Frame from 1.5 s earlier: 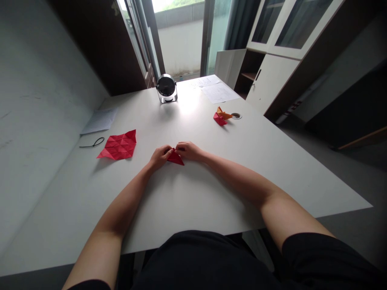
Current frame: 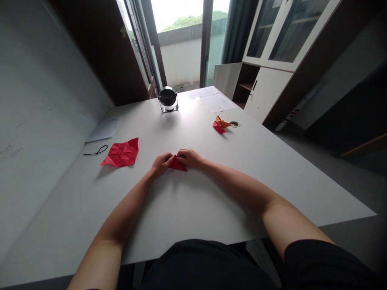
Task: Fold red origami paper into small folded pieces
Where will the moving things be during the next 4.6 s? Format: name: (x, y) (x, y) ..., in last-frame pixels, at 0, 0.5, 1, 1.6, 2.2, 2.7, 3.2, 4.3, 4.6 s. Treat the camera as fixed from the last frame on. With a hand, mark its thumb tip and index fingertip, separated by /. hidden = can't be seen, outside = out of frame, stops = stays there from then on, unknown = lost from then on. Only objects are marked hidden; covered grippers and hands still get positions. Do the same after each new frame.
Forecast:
folded red origami paper: (177, 164) (178, 157) (177, 154) (174, 150) (175, 151) (173, 155) (175, 147) (172, 160) (174, 158)
left hand: (174, 158)/(174, 161) (173, 158)/(174, 160) (172, 157)/(173, 158) (167, 151)/(170, 154) (173, 157)/(175, 155) (170, 154)/(174, 159) (172, 155)/(173, 157) stops
right hand: (179, 159)/(179, 161) (180, 152)/(181, 155) (179, 151)/(181, 155) (178, 160)/(175, 146) (180, 153)/(181, 154) (179, 155)/(180, 157) (182, 146)/(183, 151) (177, 155)/(179, 159) (179, 151)/(182, 153)

